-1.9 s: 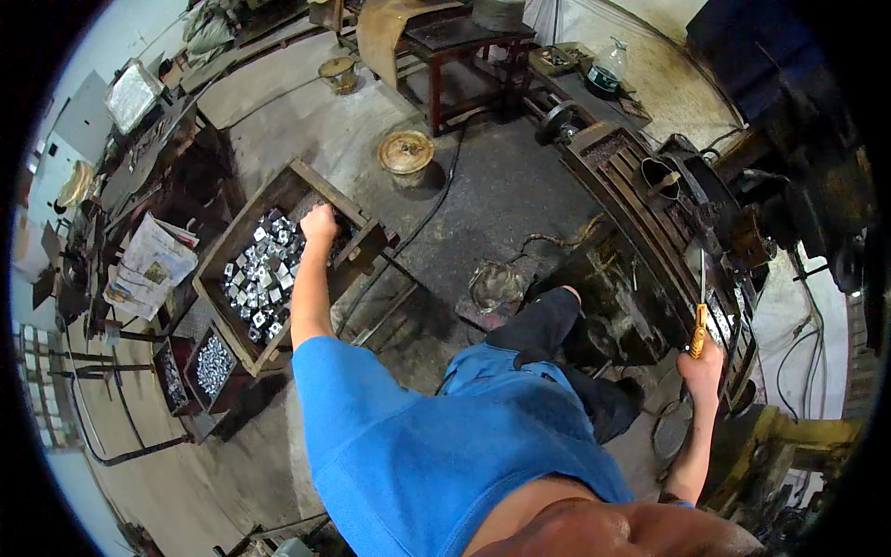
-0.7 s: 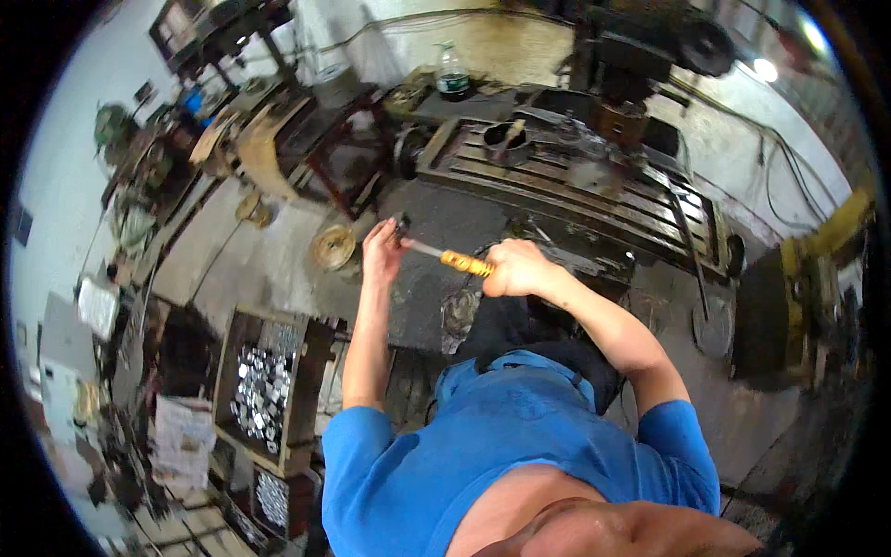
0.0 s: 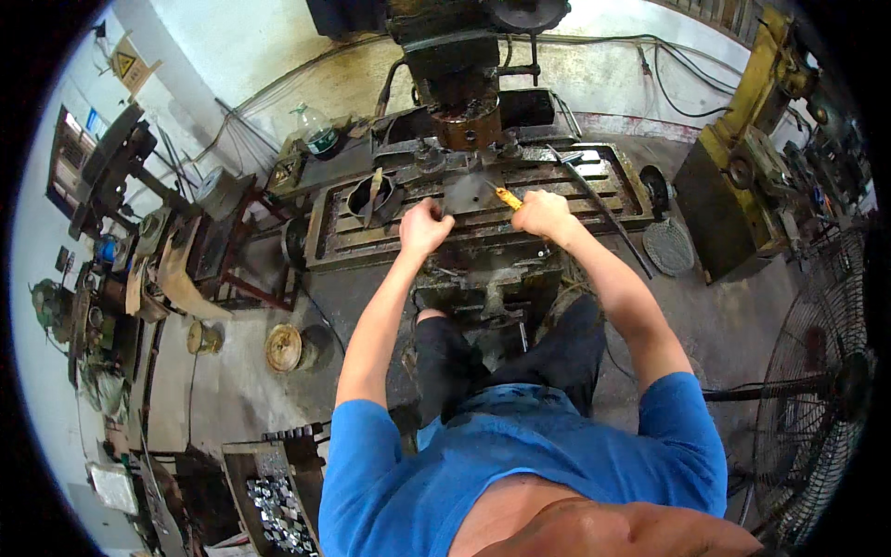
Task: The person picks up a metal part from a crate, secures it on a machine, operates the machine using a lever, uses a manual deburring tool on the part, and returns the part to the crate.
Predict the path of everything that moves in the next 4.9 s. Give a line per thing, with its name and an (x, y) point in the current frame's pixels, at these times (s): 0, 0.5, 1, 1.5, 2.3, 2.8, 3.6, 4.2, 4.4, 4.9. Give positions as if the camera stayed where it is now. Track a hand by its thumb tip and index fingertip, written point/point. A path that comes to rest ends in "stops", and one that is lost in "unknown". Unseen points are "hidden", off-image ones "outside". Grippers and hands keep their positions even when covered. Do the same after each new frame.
yellow air blow gun with metal nozzle: (508, 199) (542, 238) (551, 245) stops
oil brush: (373, 194) (373, 194) (373, 194) (373, 194) (373, 194) (372, 196) (457, 172) (473, 186) (470, 185) (465, 180)
machine feed lever with taped handle: hidden hidden hidden outside (694, 83) (683, 88) (690, 96) (680, 112) (676, 116) (666, 120)
small square metal part: (439, 212) (459, 192) (472, 169) (473, 167) (463, 170) (474, 173) (474, 173) (474, 173) (474, 173) hidden
left hand: (447, 219)/(435, 216) (460, 202)/(457, 192) (478, 181)/(474, 174) (477, 177)/(466, 171) (471, 174)/(459, 175) (376, 224)/(366, 207) (446, 173)/(444, 168) (451, 190)/(453, 187) stops
right hand: (523, 219)/(531, 210) (553, 254)/(554, 248) (584, 269)/(580, 255) unknown

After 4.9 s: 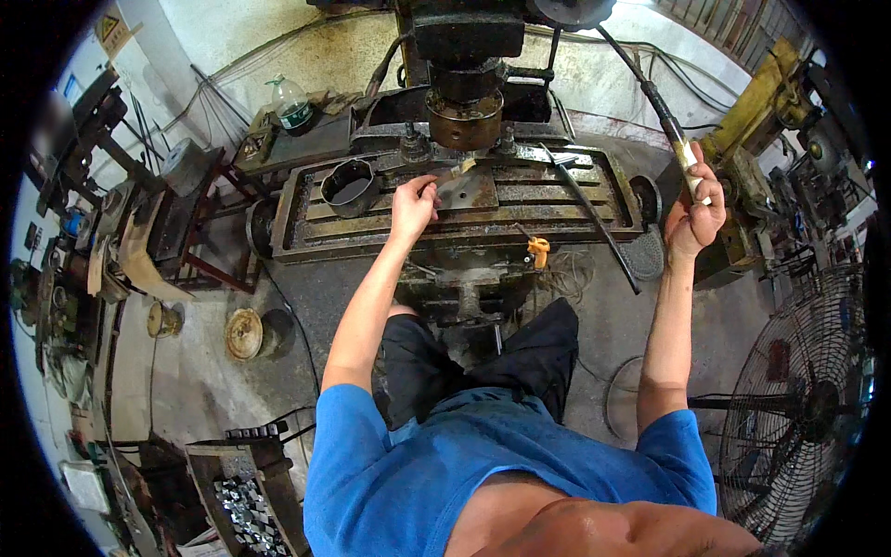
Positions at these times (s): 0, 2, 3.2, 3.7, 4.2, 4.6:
yellow air blow gun with metal nozzle: (537, 249) (537, 249) (504, 203) (550, 202) (535, 187) (516, 217)
oil brush: (454, 171) (418, 168) (348, 179) stops
machine feed lever with taped handle: (677, 139) hidden outside hidden hidden hidden
left hand: (434, 184)/(436, 179) (398, 183)/(398, 175) (235, 308)/(226, 291) (198, 459)/(190, 455) (231, 488)/(225, 493) (233, 483)/(227, 485)

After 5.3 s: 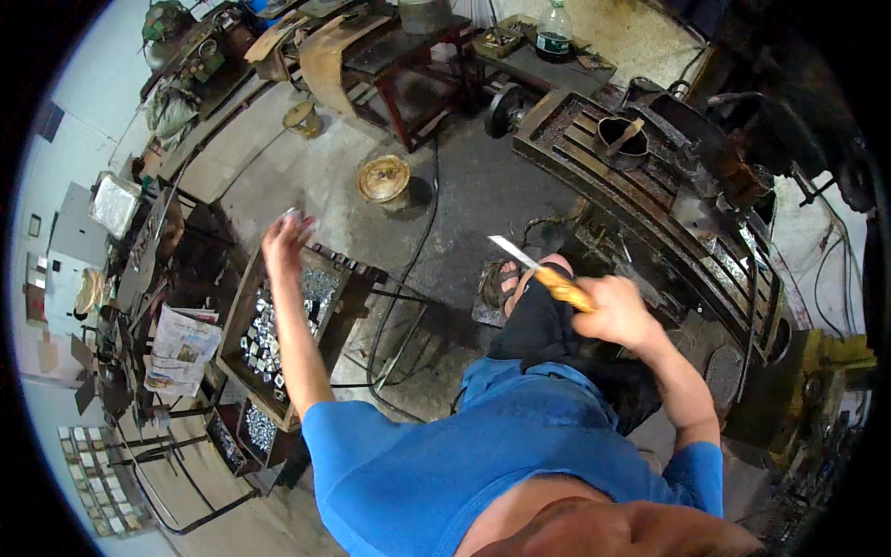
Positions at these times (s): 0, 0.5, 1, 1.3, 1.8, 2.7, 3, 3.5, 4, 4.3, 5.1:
yellow air blow gun with metal nozzle: (560, 285) (562, 267) (620, 297) (713, 280) (737, 277) (701, 306) stops
small square metal part: (297, 220) (489, 215) (575, 215) (656, 223) (695, 201) (705, 195) (701, 190) stops
left hand: (292, 222)/(295, 219) (478, 220)/(484, 192) (557, 224)/(562, 199) (642, 232)/(648, 210) (681, 208)/(681, 188) (694, 203)/(694, 193) (687, 196)/(680, 183) stops
right hand: (585, 317)/(586, 295) (588, 303)/(591, 290) (638, 330)/(638, 316) (706, 316)/(708, 312) (724, 300)/(718, 292) (731, 344)/(737, 328) unknown

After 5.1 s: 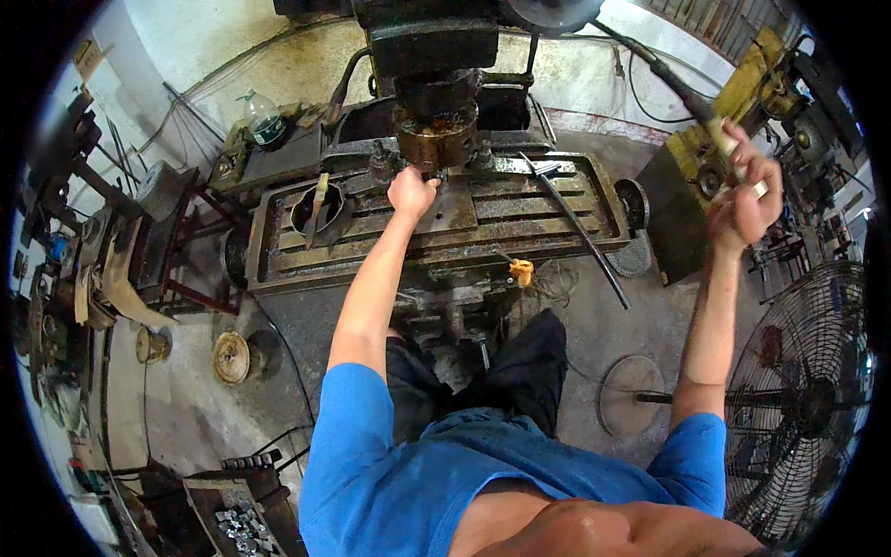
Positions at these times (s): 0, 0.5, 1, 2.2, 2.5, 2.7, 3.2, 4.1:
yellow air blow gun with metal nozzle: (521, 270) (521, 270) (521, 270) (521, 270) (521, 270) (521, 270) (521, 270) (551, 256)
machine feed lever with taped handle: (710, 121) (701, 133) (686, 143) (699, 111) (729, 118) (718, 101) (737, 46) hidden
small square metal part: hidden hidden hidden (227, 512) (223, 506) (230, 506) (226, 493) (189, 386)
left hand: (438, 181)/(419, 183) (429, 184)/(420, 175) (325, 244)/(315, 265) (229, 511)/(222, 508) (234, 506)/(229, 506) (237, 505)/(231, 503) (232, 500)/(227, 501) (177, 393)/(185, 388)
right hand: (741, 181)/(745, 180) (728, 199)/(733, 187) (705, 211)/(712, 202) (721, 143)/(719, 125) (747, 143)/(739, 122) (758, 135)/(744, 114) (792, 65)/(776, 49) (526, 282)/(525, 262)

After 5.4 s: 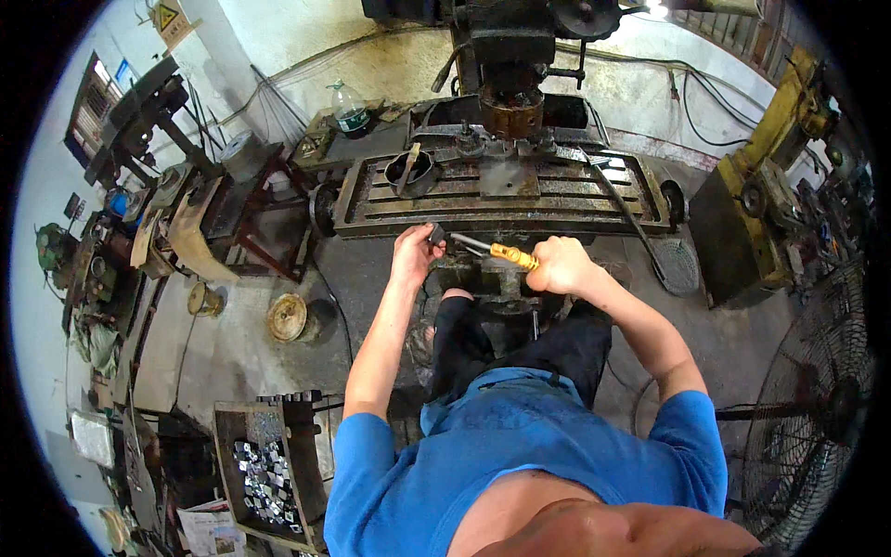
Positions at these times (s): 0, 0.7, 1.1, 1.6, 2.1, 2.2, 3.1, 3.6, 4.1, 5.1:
yellow air blow gun with metal nozzle: (511, 255) (553, 229) (585, 210) (574, 242) stops
oil brush: (408, 166) (408, 166) (408, 166) (408, 166) (408, 166) (408, 166) (408, 166) (408, 166) (406, 165) (377, 189)
machine feed lever with taped handle: hidden hidden hidden hidden (729, 4) (720, 26) (712, 95) (701, 103) stops
small square metal part: (436, 234) (483, 197) (503, 173) (512, 156) (510, 155) (505, 157) (507, 158) stops
left hand: (430, 225)/(433, 233) (489, 204)/(479, 195) (504, 185)/(498, 173) (514, 170)/(510, 161) (512, 165)/(505, 156) (510, 165)/(500, 159) (511, 167)/(497, 166) (502, 165)/(492, 159) (403, 186)/(398, 175) (353, 196)/(353, 196)
right hand: (537, 286)/(544, 276) (578, 252)/(582, 244) (587, 226)/(582, 223) (590, 259)/(591, 245) unknown

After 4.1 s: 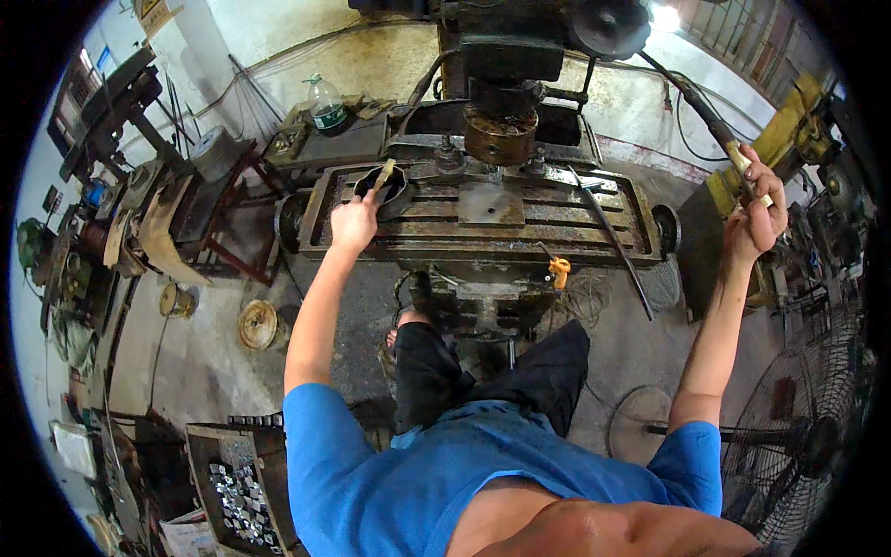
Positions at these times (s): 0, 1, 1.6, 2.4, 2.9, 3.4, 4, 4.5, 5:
oil brush: (379, 181) (345, 208) (467, 170) (426, 184) (390, 180) stops
machine feed lever with taped handle: (729, 143) (730, 142) (729, 149) (716, 165) (706, 176) (719, 163) (745, 142) (752, 120) (762, 69)
small square metal part: hidden hidden hidden hidden hidden hidden (224, 465) (231, 475) (201, 455)
left hand: (374, 204)/(369, 191) (319, 216)/(319, 215) (451, 175)/(449, 175) (403, 194)/(402, 191) (388, 208)/(379, 194) (258, 289)/(246, 284) (242, 468)/(234, 471) (242, 480)/(237, 480) (209, 452)/(205, 452)
right hand: (754, 204)/(757, 194) (756, 198)/(755, 189) (751, 208)/(752, 201) (731, 225)/(734, 223) (718, 230)/(717, 231) (739, 214)/(734, 197) (769, 172)/(764, 148) (784, 152)/(773, 129) (810, 170)/(823, 143)

